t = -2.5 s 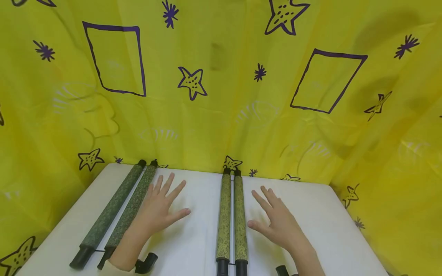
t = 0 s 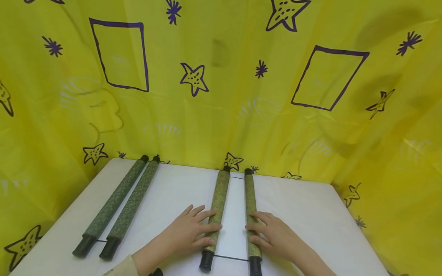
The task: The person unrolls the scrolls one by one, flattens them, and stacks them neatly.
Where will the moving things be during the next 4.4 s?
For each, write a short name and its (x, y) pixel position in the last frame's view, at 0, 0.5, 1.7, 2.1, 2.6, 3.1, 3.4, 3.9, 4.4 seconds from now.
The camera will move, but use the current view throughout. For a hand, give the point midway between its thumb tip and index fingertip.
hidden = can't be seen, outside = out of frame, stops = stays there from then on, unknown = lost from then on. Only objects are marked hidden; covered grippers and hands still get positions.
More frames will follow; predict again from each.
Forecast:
left hand: (222, 234) (217, 233) (208, 229) (203, 228) (201, 228) (197, 227) (198, 225) (194, 225) (193, 224)
right hand: (251, 234) (253, 234) (256, 234) (258, 233) (263, 234) (264, 235) (265, 236) (268, 236) (271, 237)

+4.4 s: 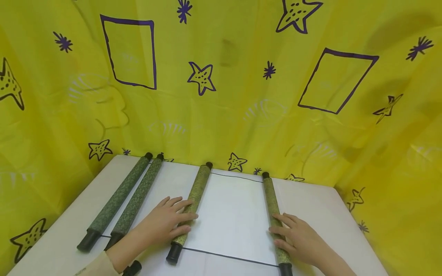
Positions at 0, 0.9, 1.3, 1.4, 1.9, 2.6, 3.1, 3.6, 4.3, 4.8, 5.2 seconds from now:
left hand: (197, 223) (191, 224) (189, 223) (189, 223) (189, 223) (186, 221) (186, 226) (185, 226) (181, 226) (178, 223) (175, 224)
right hand: (275, 238) (278, 238) (280, 237) (280, 238) (282, 238) (286, 240) (286, 244) (288, 240) (294, 242) (297, 243) (297, 245)

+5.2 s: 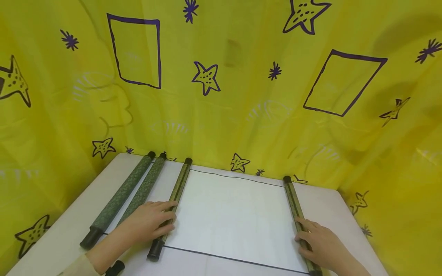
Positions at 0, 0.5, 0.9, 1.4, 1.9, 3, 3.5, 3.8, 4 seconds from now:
left hand: (177, 224) (173, 224) (171, 223) (168, 223) (169, 222) (117, 195) (127, 195) (133, 194) (135, 192)
right hand: (299, 248) (305, 249) (310, 249) (310, 248) (295, 238) (180, 200) (142, 193) (138, 194) (141, 189)

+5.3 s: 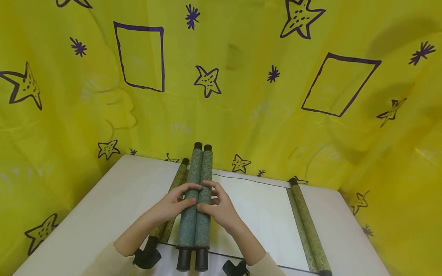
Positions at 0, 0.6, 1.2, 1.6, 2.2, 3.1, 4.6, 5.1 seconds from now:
dark teal-green scroll: (198, 199) (219, 200) stops
left hand: (202, 193) (223, 196) (222, 196) (220, 194) (219, 193) (217, 191) (214, 186) (212, 185)
right hand: (202, 193) (225, 196) (227, 197) (228, 196) (229, 197) (229, 196) (234, 195) (234, 195)

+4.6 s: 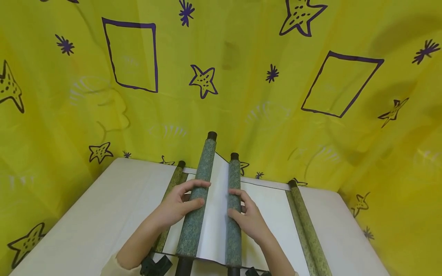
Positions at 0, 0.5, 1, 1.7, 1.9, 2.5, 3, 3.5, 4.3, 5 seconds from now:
left hand: (211, 192) (209, 191) (208, 191) (205, 189) (204, 188) (202, 187) (200, 185) (198, 185) (197, 183) (195, 183)

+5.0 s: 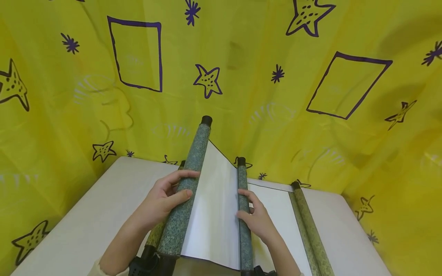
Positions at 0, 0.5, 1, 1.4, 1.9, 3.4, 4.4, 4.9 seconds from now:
dark teal-green scroll: (215, 204) (214, 203) (213, 204) (212, 203) (214, 205) (218, 214) stops
left hand: (199, 184) (195, 183) (193, 181) (191, 181) (187, 182) (179, 209) (174, 212) (170, 209)
right hand: (240, 201) (241, 202) (243, 202) (243, 203) (252, 204) (270, 203) (275, 205) (277, 205)

